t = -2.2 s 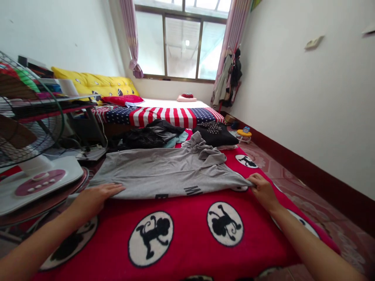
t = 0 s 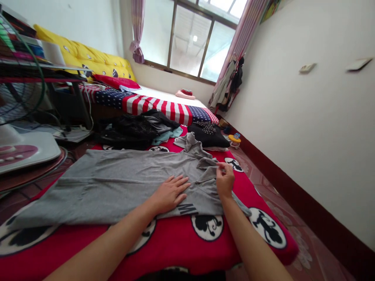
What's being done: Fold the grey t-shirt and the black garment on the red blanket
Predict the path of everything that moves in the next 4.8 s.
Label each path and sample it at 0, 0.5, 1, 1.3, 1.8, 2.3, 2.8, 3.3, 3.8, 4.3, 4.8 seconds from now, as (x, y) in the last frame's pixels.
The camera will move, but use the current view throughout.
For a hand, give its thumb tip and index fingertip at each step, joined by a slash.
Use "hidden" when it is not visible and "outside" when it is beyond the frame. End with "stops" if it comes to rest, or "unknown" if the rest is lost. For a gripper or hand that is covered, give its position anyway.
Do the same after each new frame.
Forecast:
grey t-shirt: (149, 181) (148, 180) (152, 181) (155, 182) (155, 184) (159, 183) (162, 183) (157, 180) (155, 183) (153, 183) (158, 185)
right hand: (219, 168)/(216, 164) (216, 155)/(216, 154) unknown

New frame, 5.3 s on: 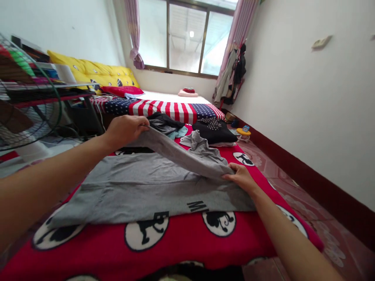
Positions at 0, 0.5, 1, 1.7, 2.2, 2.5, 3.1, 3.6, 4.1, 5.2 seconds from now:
left hand: (148, 127)/(148, 126) (112, 173)/(118, 176) (103, 199)/(111, 201) (124, 183)/(118, 178) (123, 179)/(120, 176) (150, 182)/(151, 178) (204, 175)/(201, 174) (196, 170)/(196, 168) (190, 214)/(196, 189) (140, 174)/(142, 174)
right hand: (223, 175)/(227, 174) (231, 198)/(223, 193) (235, 200)/(230, 200) (173, 210)/(169, 205) (172, 206)/(168, 201) (245, 198)/(236, 190) (255, 197)/(252, 195) (253, 194)/(248, 189) (216, 195)/(217, 200) (166, 205)/(169, 206)

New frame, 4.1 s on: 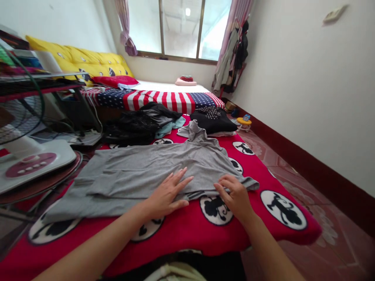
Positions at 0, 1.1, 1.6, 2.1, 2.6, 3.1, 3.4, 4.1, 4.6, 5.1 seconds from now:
grey t-shirt: (164, 173) (164, 173) (164, 173) (164, 173) (164, 173) (164, 173) (164, 173) (157, 178) (155, 179) (150, 173)
left hand: (188, 205)/(194, 181) (136, 167)/(138, 168) (151, 188)/(154, 171) (137, 189)/(136, 173) (117, 186)/(105, 174) (176, 170)/(176, 158) (180, 167)/(179, 157) (180, 166)/(178, 156) (178, 167)/(178, 157) (141, 151)/(147, 143)
right hand: (214, 186)/(215, 191) (163, 197)/(167, 198) (191, 183)/(198, 168) (193, 183)/(193, 169) (195, 181)/(197, 167) (195, 179)/(197, 168) (186, 156)/(186, 157) (189, 135)/(188, 124) (202, 113)/(204, 115) (228, 111)/(229, 110)

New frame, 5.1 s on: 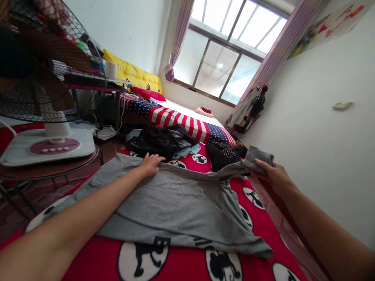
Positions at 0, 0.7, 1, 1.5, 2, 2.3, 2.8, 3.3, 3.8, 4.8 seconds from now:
grey t-shirt: (173, 201) (175, 216) (173, 216) (172, 218) (172, 216) (172, 219) (163, 213) (169, 217) (157, 212) (153, 209)
left hand: (158, 168)/(165, 161) (140, 199)/(143, 202) (130, 199)/(136, 196) (111, 180)/(119, 182) unknown
right hand: (254, 161)/(255, 161) (278, 237)/(280, 237) (236, 226)/(235, 202) (244, 210)/(242, 207) (233, 214)/(226, 210) (235, 227)/(232, 228) (219, 216)/(217, 201) (219, 206)/(216, 208) (235, 201)/(235, 207) (241, 200)/(243, 203)

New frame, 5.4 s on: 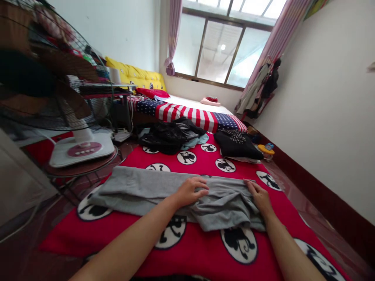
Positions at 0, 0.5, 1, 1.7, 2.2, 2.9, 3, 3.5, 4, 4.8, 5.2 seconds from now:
left hand: (208, 194)/(210, 192) (195, 215)/(199, 206) (192, 181)/(187, 184) (168, 176)/(163, 178) (188, 191)/(192, 183) (219, 207)/(224, 210) (217, 209)/(222, 212) (220, 201)/(225, 202) (222, 221)/(225, 194) (158, 184)/(161, 174) (144, 178)/(141, 166)
right hand: (247, 186)/(243, 182) (258, 214)/(249, 197) (255, 193)/(250, 191) (236, 175)/(239, 184) (243, 175)/(242, 176) (252, 184)/(253, 195) (252, 186)/(254, 196) (251, 181)/(253, 183) (254, 182)/(252, 179) (225, 193)/(225, 183) (218, 199)/(215, 192)

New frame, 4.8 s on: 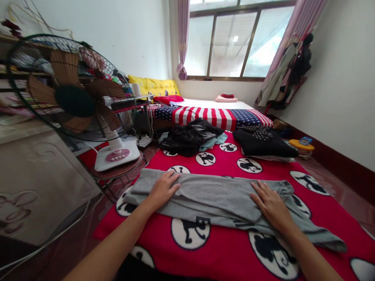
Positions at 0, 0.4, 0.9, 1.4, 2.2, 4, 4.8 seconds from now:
grey t-shirt: (208, 200) (208, 200) (210, 199) (221, 198) (221, 200) (244, 194) (235, 200)
left hand: (180, 185)/(182, 176) (167, 179)/(163, 168) (160, 185)/(162, 184) (151, 184)/(154, 182) (160, 168)/(159, 168) (189, 178)/(189, 171) (217, 192)/(211, 176)
right hand: (252, 195)/(250, 184) (243, 201)/(239, 194) (163, 222)/(158, 194) (182, 199)/(181, 187) (204, 176)/(202, 177) (264, 185)/(261, 181) (270, 207)/(273, 206)

